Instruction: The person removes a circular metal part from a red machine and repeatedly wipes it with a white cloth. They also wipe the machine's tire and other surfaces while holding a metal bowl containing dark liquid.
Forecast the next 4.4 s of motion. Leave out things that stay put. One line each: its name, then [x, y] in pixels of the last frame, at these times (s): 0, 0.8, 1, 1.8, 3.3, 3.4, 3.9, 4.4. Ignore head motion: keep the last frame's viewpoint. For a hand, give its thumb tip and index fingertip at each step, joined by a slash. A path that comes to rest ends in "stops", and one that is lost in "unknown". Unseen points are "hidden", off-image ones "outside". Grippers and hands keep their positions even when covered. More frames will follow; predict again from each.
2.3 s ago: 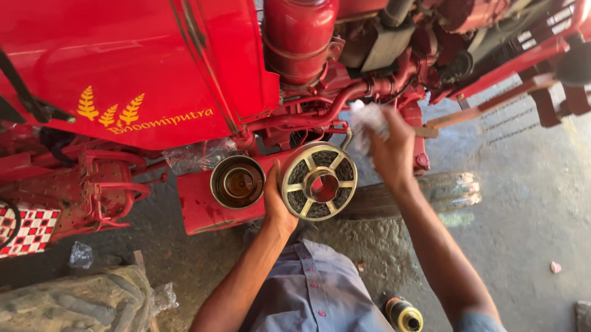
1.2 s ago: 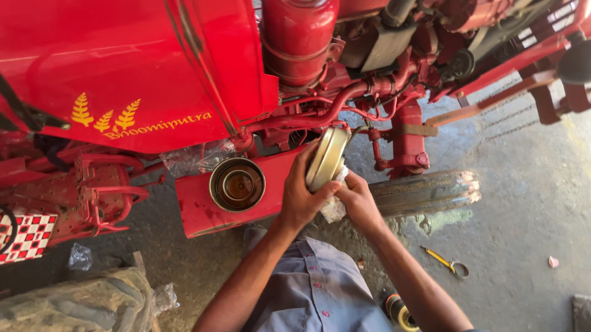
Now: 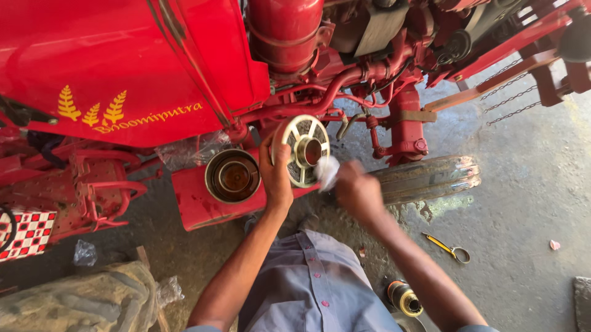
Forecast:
round metal mesh air filter: [302, 151] [281, 138] [298, 140] [304, 151] [305, 153] [304, 153] [304, 153] [328, 169]
white cloth: [327, 172] [373, 171] [374, 147] [341, 197] [337, 172] [337, 172] [340, 195] [386, 165]
left hand: [281, 149]/[276, 136] [241, 143]/[254, 123] [254, 139]/[272, 124] [262, 159]/[269, 128] [278, 160]/[273, 137] [280, 161]/[274, 137] [278, 163]/[271, 139] [282, 164]/[297, 140]
right hand: [342, 179]/[339, 173] [377, 163]/[378, 163] [387, 148]/[389, 139] [349, 169]/[357, 155] [327, 162]/[334, 152] [329, 161]/[334, 153] [333, 186]/[333, 179] [388, 151]/[384, 140]

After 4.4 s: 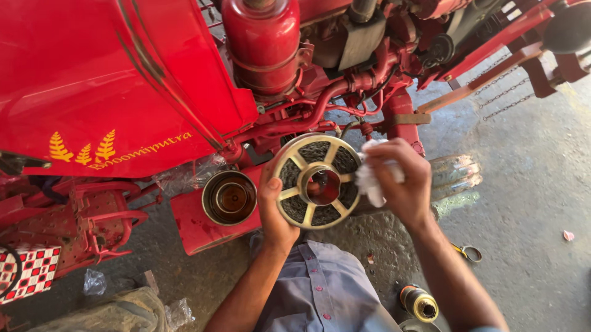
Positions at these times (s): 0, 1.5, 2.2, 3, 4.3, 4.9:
round metal mesh air filter: [318, 182] [317, 186] [317, 182] [321, 187] [338, 212] [338, 208]
white cloth: [374, 174] [352, 174] [352, 189] [399, 160] [371, 170] [394, 165]
left hand: [273, 181]/[286, 155] [289, 192]/[289, 163] [318, 199]/[298, 166] [283, 183]/[293, 162] [307, 181]/[328, 180] [304, 177]/[322, 172]
right hand: [375, 161]/[370, 150] [345, 174]/[331, 161] [336, 166]/[337, 163] [396, 140]/[397, 133] [373, 173]/[373, 164] [396, 153]/[385, 126]

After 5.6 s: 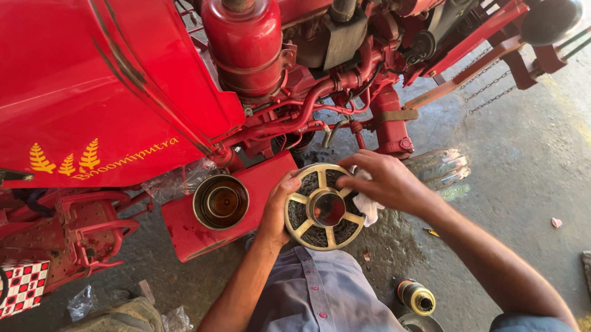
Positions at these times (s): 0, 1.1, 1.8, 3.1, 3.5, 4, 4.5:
round metal mesh air filter: [325, 207] [336, 171] [338, 162] [340, 180] [342, 179] [333, 177] [331, 178]
white cloth: [367, 202] [360, 214] [347, 214] [380, 221] [373, 225] [350, 229] [346, 229]
left hand: [294, 181]/[311, 171] [302, 176]/[291, 152] [309, 179]/[308, 158] [307, 175]/[302, 146] [302, 170]/[301, 146] [309, 169]/[307, 157] [309, 166]/[306, 156]
right hand: [342, 183]/[342, 166] [365, 170]/[356, 162] [365, 170]/[353, 164] [380, 181]/[360, 158] [381, 182]/[362, 163] [362, 196]/[362, 166] [359, 196]/[359, 168]

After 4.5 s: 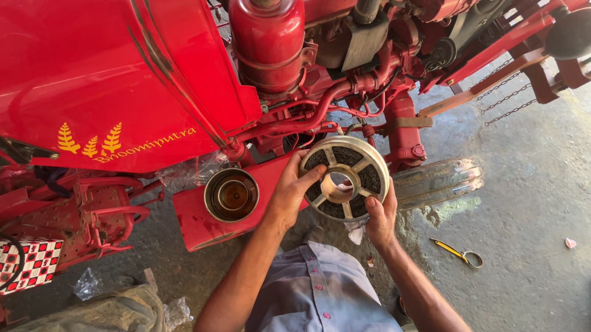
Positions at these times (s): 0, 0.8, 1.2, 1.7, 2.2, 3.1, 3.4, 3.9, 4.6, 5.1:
round metal mesh air filter: [344, 179] [354, 176] [351, 171] [343, 181] [563, 218] [511, 182] [493, 180] [474, 188] [562, 183] [544, 181]
white cloth: [356, 231] [348, 226] [391, 201] [323, 218] [375, 202] [416, 189] [418, 190] [417, 190] stops
left hand: [323, 166]/[320, 156] [314, 177]/[326, 162] [307, 169]/[326, 161] [311, 175]/[330, 175] [390, 190]/[387, 185] [418, 184]/[423, 181] [419, 184]/[424, 181] [419, 185]/[423, 182] [416, 182]/[420, 181] [416, 181]/[420, 179]
right hand: [371, 199]/[372, 171] [388, 191]/[373, 179] [414, 179]/[387, 166] [387, 216]/[376, 203] [529, 225]/[548, 231] [496, 192]/[508, 187] [481, 196]/[493, 185] [473, 200]/[485, 194] [536, 192]/[553, 196] [521, 192]/[535, 191]

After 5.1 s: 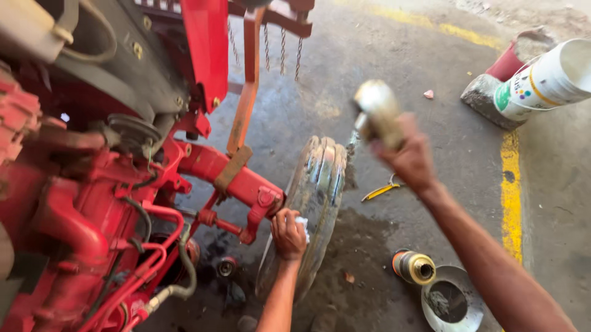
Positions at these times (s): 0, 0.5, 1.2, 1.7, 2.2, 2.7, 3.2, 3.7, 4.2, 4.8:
round metal mesh air filter: [379, 114] [366, 126] [429, 110] [453, 78] [430, 84] [415, 106] [392, 112] [380, 114] [359, 125] [337, 143]
right hand: [376, 145]/[384, 132] [364, 149]/[375, 134] [391, 140]/[412, 132] [403, 113]/[436, 99] [393, 117]/[427, 102] [382, 133]/[414, 120] [361, 145]/[387, 129] [361, 138]/[385, 127] [355, 136]/[371, 127] [329, 163]/[339, 144]

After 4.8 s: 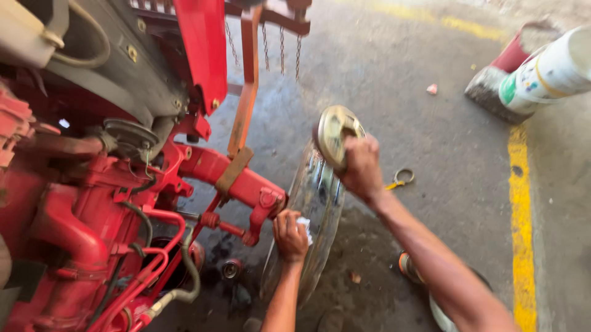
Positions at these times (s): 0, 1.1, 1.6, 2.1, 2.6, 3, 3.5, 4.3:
round metal mesh air filter: [340, 138] [395, 84] [396, 66] [378, 78] [377, 83] [341, 153] [336, 153] [458, 50]
white cloth: [304, 228] [304, 223] [303, 226] [302, 220] [303, 218] [303, 217] [305, 214] [306, 226]
right hand: [332, 159]/[342, 139] [383, 115]/[409, 91] [384, 99]/[407, 78] [375, 109]/[392, 88] [368, 116]/[390, 90] [341, 159]/[354, 141] [346, 160]/[354, 147] [426, 84]/[465, 52]

